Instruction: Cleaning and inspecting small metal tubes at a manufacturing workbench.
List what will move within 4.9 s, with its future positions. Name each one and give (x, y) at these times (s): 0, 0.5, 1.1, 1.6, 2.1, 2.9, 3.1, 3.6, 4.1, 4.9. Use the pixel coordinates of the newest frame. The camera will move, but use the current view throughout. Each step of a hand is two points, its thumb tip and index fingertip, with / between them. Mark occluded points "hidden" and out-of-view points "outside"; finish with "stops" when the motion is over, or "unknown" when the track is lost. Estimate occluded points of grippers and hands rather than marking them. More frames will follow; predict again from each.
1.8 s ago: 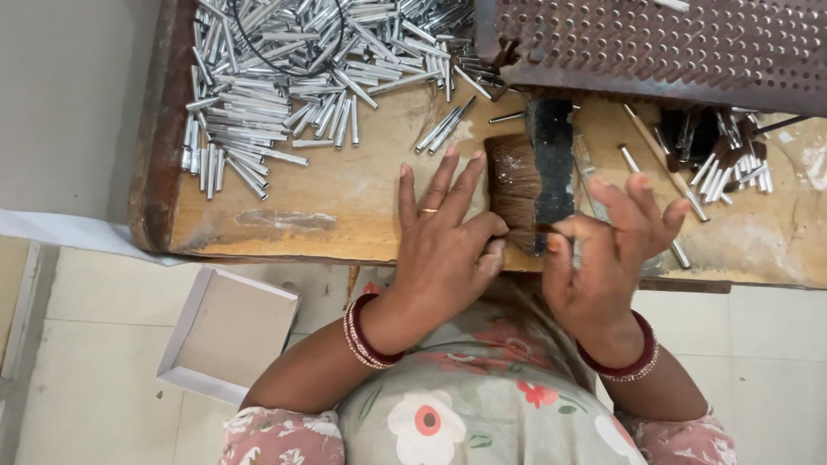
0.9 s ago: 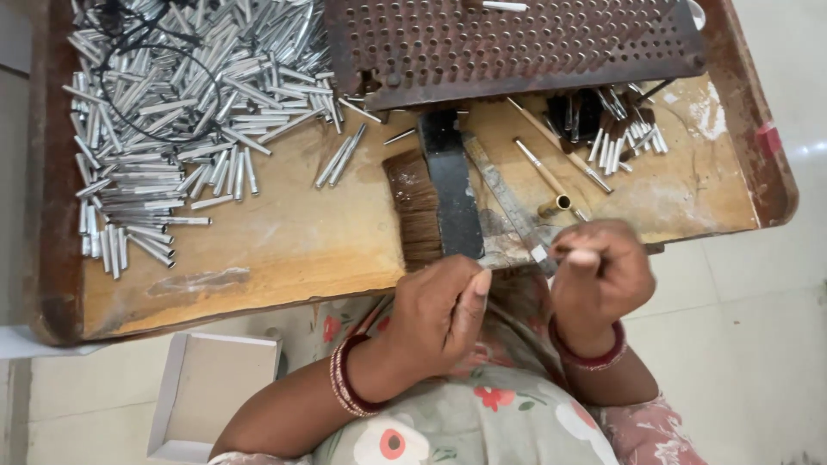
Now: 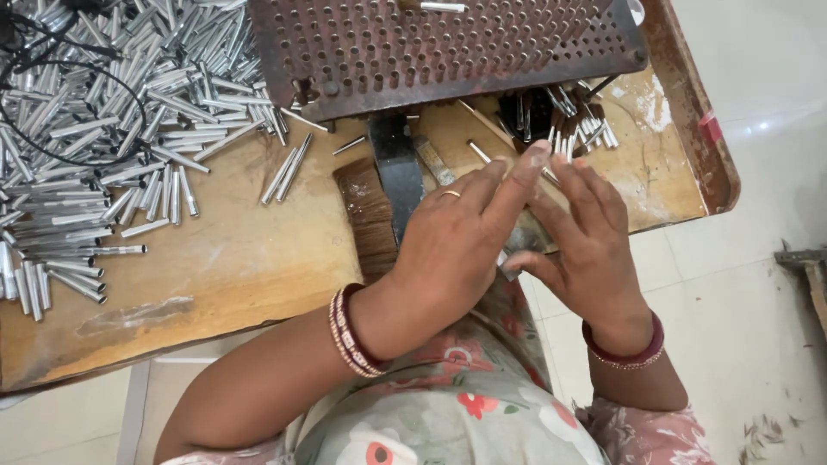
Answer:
tuft of brown bristles: hidden hidden hidden hidden hidden (510, 272) (524, 259) (556, 233) (535, 243) (506, 272)
left hand: (513, 234)/(534, 140) (329, 259)/(309, 257) (336, 242)/(308, 230) (342, 242)/(320, 233) (358, 250)/(336, 243) (489, 268)/(486, 280) (485, 273)/(488, 284) (146, 167)/(148, 162) (176, 189)/(172, 174) (490, 322)/(494, 308)
right hand: (502, 259)/(533, 185) (495, 212)/(513, 196) (498, 208)/(523, 197) (497, 210)/(523, 192) (522, 191)/(534, 189) (499, 286)/(507, 251) (493, 272)/(507, 261) (573, 237)/(571, 228) (550, 245)/(547, 236) (518, 277)/(520, 268)

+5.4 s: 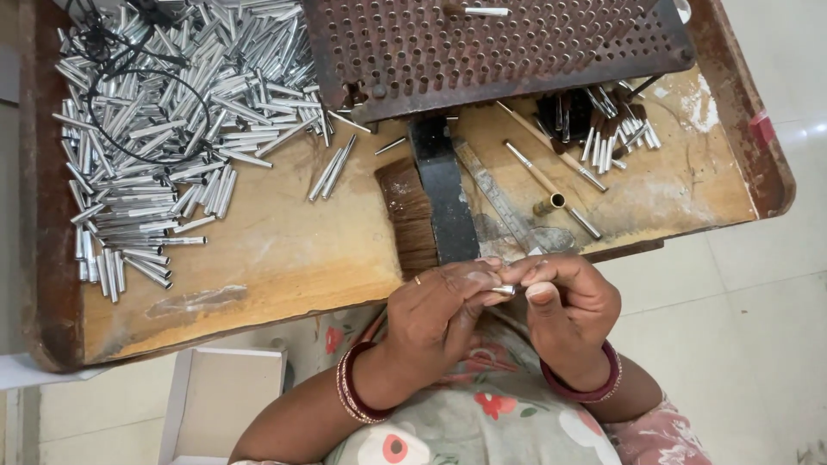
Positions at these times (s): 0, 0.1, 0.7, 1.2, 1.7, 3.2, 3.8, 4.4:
small silver metal tube: (501, 289) (499, 293) (499, 301) (496, 291) (500, 303) (406, 235) (429, 248) (507, 312)
tuft of brown bristles: (519, 289) (517, 293) hidden hidden hidden hidden (401, 239) (487, 298)
wooden rod with metal tips: (550, 189) (550, 189) (550, 189) (550, 189) (550, 189) (518, 285) (514, 264) (572, 177)
left hand: (475, 292)/(487, 276) (470, 295)/(487, 277) (468, 304)/(482, 289) (469, 295)/(471, 282) (475, 306)/(481, 291) (404, 243)/(405, 230) (429, 256)/(426, 254) (496, 318)/(497, 298)
right hand: (541, 288)/(535, 278) (538, 292)/(532, 282) (512, 300)/(530, 286) (509, 305)/(524, 278) (539, 407)/(530, 266) (540, 283)/(552, 273) (532, 268)/(539, 262) (499, 316)/(513, 296)

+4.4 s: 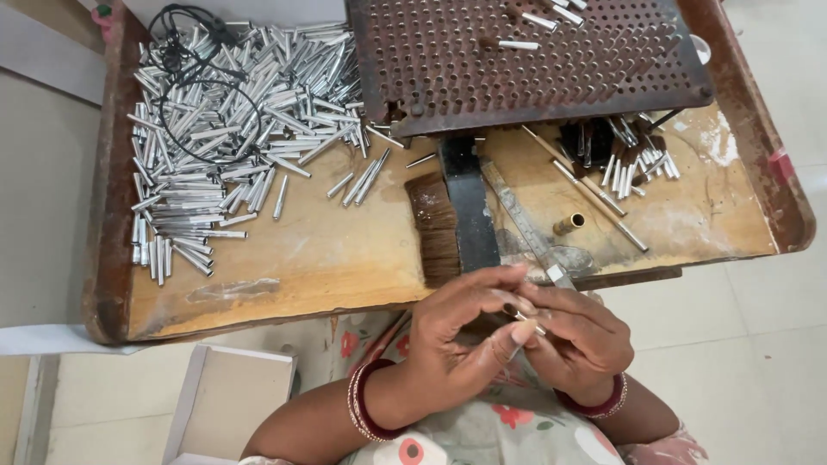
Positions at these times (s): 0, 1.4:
small silver metal tube: (530, 324) (582, 301)
tuft of brown bristles: (510, 310) (576, 285)
left hand: (521, 328)/(522, 310) (535, 346)/(528, 307)
right hand: (520, 329)/(534, 311) (589, 315)/(601, 302)

